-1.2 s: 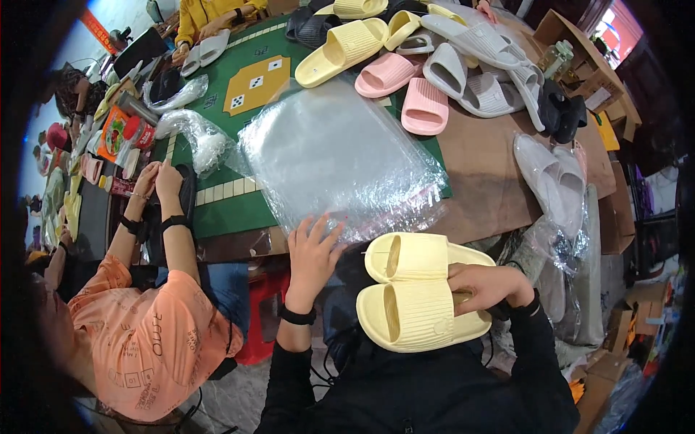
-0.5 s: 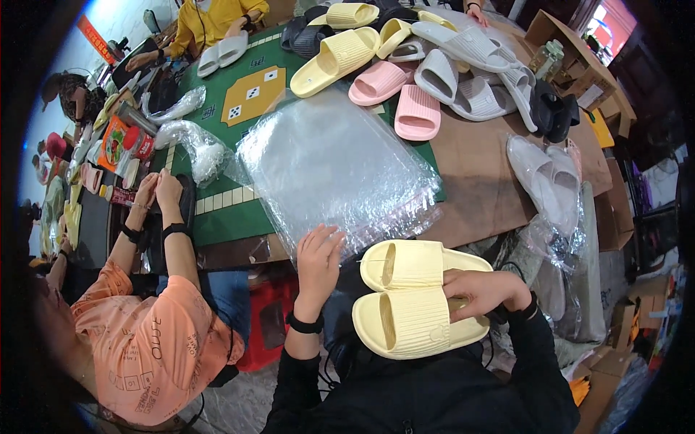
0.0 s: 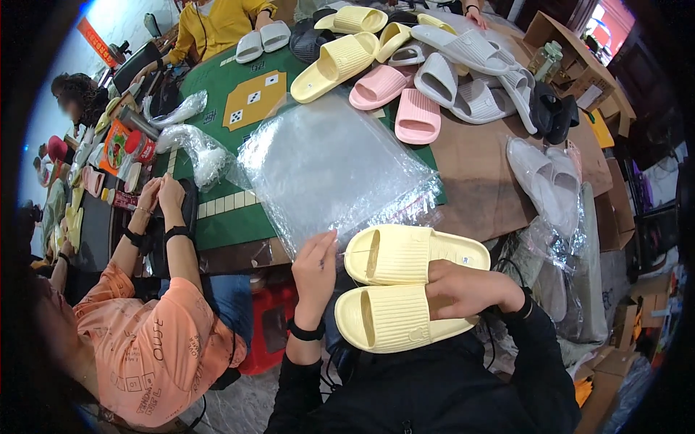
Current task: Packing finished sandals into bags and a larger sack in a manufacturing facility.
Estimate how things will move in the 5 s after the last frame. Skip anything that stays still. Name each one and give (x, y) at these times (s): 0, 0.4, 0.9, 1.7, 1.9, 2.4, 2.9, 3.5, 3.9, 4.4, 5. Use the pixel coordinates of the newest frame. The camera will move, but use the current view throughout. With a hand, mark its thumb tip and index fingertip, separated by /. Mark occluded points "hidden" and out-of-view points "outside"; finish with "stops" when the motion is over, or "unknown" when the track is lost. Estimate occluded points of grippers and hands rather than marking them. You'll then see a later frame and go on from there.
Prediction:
pair of yellow sandals: (404, 286) (405, 250) (396, 226) (333, 183) (351, 195) (456, 173) (550, 160) stops
clear plastic bag: (335, 178) (331, 182) (344, 193) (346, 190) (368, 200) (459, 170) (553, 165) stops
pair of black sandals: (181, 217) (181, 217) (181, 217) (181, 217) (181, 217) (181, 217) (181, 217) (181, 217) (181, 217) (231, 137) (232, 129)
left hand: (334, 243)/(333, 231) (327, 247)/(325, 232) (375, 275)/(389, 257) (356, 270)/(363, 255) (389, 283)/(397, 272) (381, 267)/(376, 235) (386, 258)/(389, 233) (369, 266)/(377, 241) (328, 224)/(321, 191) (265, 145)/(243, 144) (249, 127)/(247, 146)
right hand: (433, 317)/(435, 302) (420, 276)/(424, 270) (400, 261)/(401, 251) (372, 305)/(370, 267) (395, 291)/(421, 261) (564, 134)/(569, 107) (587, 192)/(593, 170) (358, 142)/(385, 103) (349, 135)/(358, 118) (380, 247)/(372, 225) (380, 259)/(383, 239)

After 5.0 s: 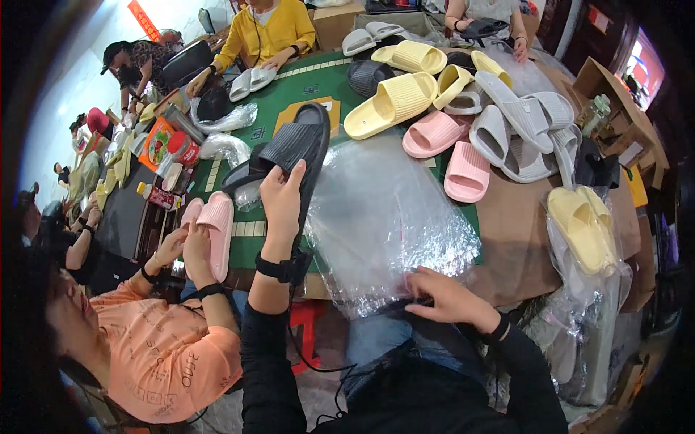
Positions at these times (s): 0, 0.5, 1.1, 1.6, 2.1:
pair of black sandals: (285, 163) (271, 145) (367, 218) (353, 232) (348, 230)
left hand: (301, 161)/(297, 179) (252, 126)/(257, 125) (417, 178)/(403, 169) (399, 294)/(387, 274) (400, 307)/(390, 279)
right hand: (410, 310)/(416, 291) (387, 292)/(368, 276) (384, 301)/(374, 283) (408, 324)/(397, 303) (321, 262)/(331, 238)

